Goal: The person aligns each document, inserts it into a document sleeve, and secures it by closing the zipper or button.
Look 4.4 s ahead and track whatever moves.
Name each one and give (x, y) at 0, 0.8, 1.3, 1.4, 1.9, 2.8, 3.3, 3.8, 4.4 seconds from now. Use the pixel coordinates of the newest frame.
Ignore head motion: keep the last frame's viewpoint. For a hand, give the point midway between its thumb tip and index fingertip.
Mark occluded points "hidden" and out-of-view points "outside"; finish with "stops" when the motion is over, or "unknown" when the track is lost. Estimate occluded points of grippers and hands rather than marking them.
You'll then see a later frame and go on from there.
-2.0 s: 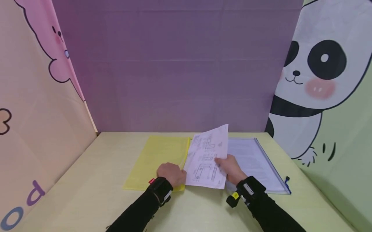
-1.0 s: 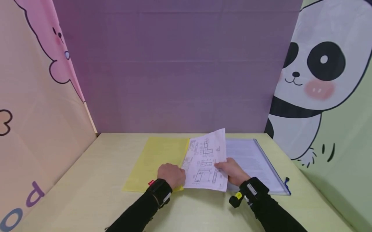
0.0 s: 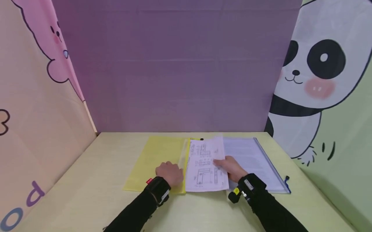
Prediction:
white sheet with technical drawings: (205, 165) (203, 164) (202, 164) (202, 164) (199, 163) (195, 164) (193, 163) (191, 164) (188, 164)
right hand: (214, 160) (223, 169) (223, 169) (222, 168) (220, 168) (216, 168) (214, 168) (212, 169) (209, 169)

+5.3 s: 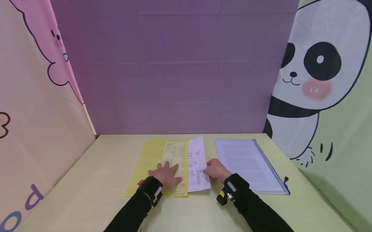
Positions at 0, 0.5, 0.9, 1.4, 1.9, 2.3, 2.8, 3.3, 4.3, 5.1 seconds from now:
white sheet with technical drawings: (184, 165) (182, 166) (181, 166) (181, 166) (177, 166) (174, 165) (175, 166) (175, 166) (172, 166) (167, 166)
right hand: (205, 169) (203, 170) (205, 172) (203, 172) (198, 172) (196, 172) (199, 171) (197, 173) (194, 174) (190, 173)

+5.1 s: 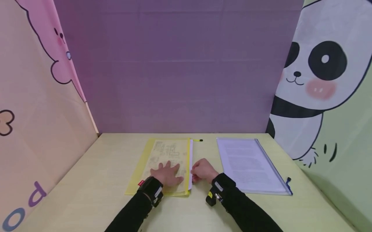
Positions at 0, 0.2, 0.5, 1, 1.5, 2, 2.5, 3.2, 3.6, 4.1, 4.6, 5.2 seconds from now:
white sheet with technical drawings: (169, 165) (168, 165) (167, 165) (167, 164) (164, 164) (164, 165) (168, 168) (175, 173) stops
yellow zippered document sleeve: (163, 166) (164, 165) (163, 165) (163, 165) (164, 165) (164, 166) (169, 169) (175, 173) stops
right hand: (191, 172) (190, 172) (190, 172) (190, 172) (188, 173) (190, 174) (199, 172) (219, 160) (221, 163) (224, 164) (222, 165) (221, 164)

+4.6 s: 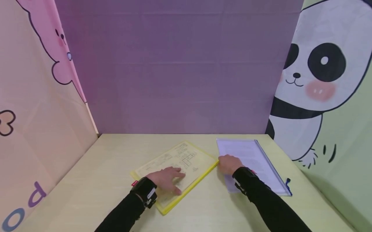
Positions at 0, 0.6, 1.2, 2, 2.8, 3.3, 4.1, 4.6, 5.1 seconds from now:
right hand: (222, 165) (221, 165) (218, 167) (215, 171) (213, 173) (212, 174) (210, 175) (208, 178) (207, 178)

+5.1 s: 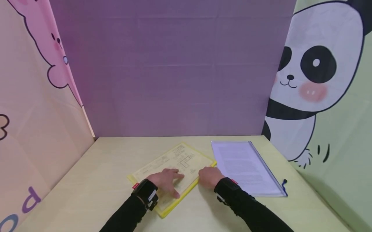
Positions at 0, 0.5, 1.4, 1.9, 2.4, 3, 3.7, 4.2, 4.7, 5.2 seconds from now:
right hand: (204, 180) (202, 182) (201, 184) (198, 186) (197, 188) (195, 190) (193, 193) (190, 195) stops

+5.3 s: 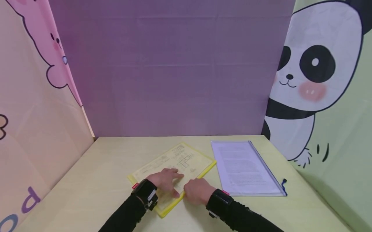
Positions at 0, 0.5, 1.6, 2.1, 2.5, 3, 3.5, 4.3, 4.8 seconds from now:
right hand: (189, 196) (189, 196) (189, 197) (187, 198) (186, 199) (185, 202) (185, 202) (180, 204) (176, 212)

